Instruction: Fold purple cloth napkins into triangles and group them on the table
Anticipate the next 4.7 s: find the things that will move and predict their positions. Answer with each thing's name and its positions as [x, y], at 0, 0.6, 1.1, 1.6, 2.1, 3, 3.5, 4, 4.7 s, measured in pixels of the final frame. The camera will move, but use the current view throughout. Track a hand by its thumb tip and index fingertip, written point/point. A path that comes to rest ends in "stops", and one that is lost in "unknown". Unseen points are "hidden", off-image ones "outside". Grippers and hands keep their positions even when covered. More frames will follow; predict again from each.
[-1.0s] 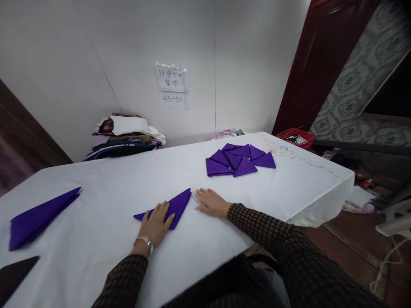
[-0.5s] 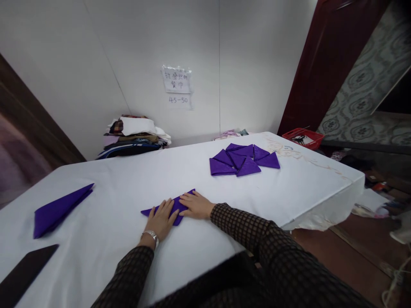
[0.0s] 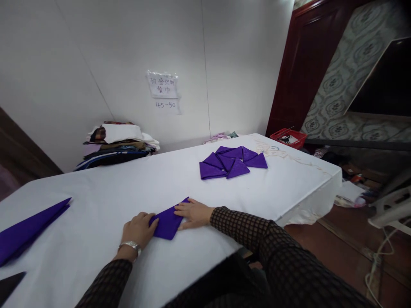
purple cloth napkin: [168, 222] [184, 226] [183, 227] [181, 225] [169, 223] [160, 229] [156, 231] [158, 233] [162, 229]
left hand: [156, 217]/[157, 217] [171, 227]/[168, 230] [169, 232]/[168, 227] [165, 233]/[165, 227] [152, 231]/[155, 225] [145, 249]/[146, 244] [190, 239]/[178, 220] [123, 269]/[128, 257] [143, 245]/[149, 232]
right hand: [180, 230]/[172, 215] [191, 222]/[188, 214] [191, 222]/[189, 206] [189, 209]/[193, 192] [176, 203]/[177, 191] [190, 227]/[180, 232] [189, 232]/[180, 231] [191, 230]/[182, 232] [191, 229]/[181, 232]

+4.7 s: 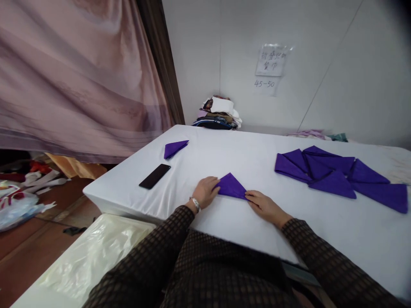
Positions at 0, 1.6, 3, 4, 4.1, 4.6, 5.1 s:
purple cloth napkin: [231, 187] [232, 184] [372, 212] [372, 214] [374, 212] [367, 211] [375, 208]
left hand: [218, 188]/[222, 182] [231, 181]/[226, 178] [232, 186]/[233, 182] stops
right hand: [251, 202]/[242, 198] [244, 189]/[248, 184] [372, 213]/[380, 214] [393, 212]/[385, 212] [390, 211]/[383, 210] [378, 214]/[374, 217] [397, 206]/[396, 208]

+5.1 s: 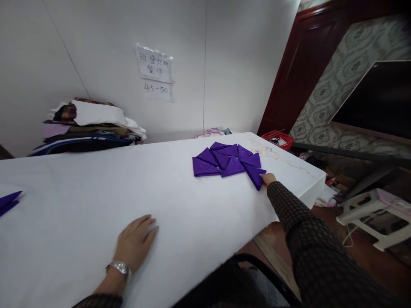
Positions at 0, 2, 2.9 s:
right hand: [260, 169]/[260, 170] [258, 179]/[258, 177] [260, 177]/[260, 176]

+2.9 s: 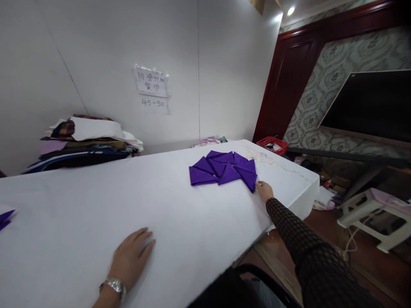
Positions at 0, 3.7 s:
purple cloth napkin: [249, 178] [243, 170]
right hand: [256, 182]/[256, 182] [242, 182]/[241, 176]

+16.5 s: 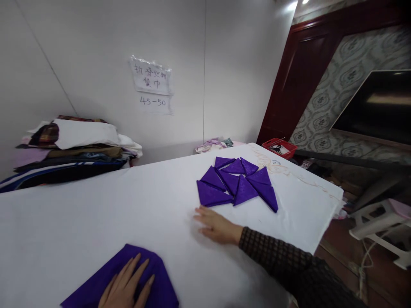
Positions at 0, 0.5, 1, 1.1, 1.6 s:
purple cloth napkin: [128, 282] outside outside outside [170, 276]
left hand: [144, 283]/[152, 259] [142, 284]/[151, 265] [143, 288]/[150, 279] [145, 289]/[149, 283] [113, 285]/[109, 268]
right hand: [200, 232]/[193, 218] outside/[139, 295] outside/[146, 284] outside/[146, 293] [195, 237]/[186, 235]

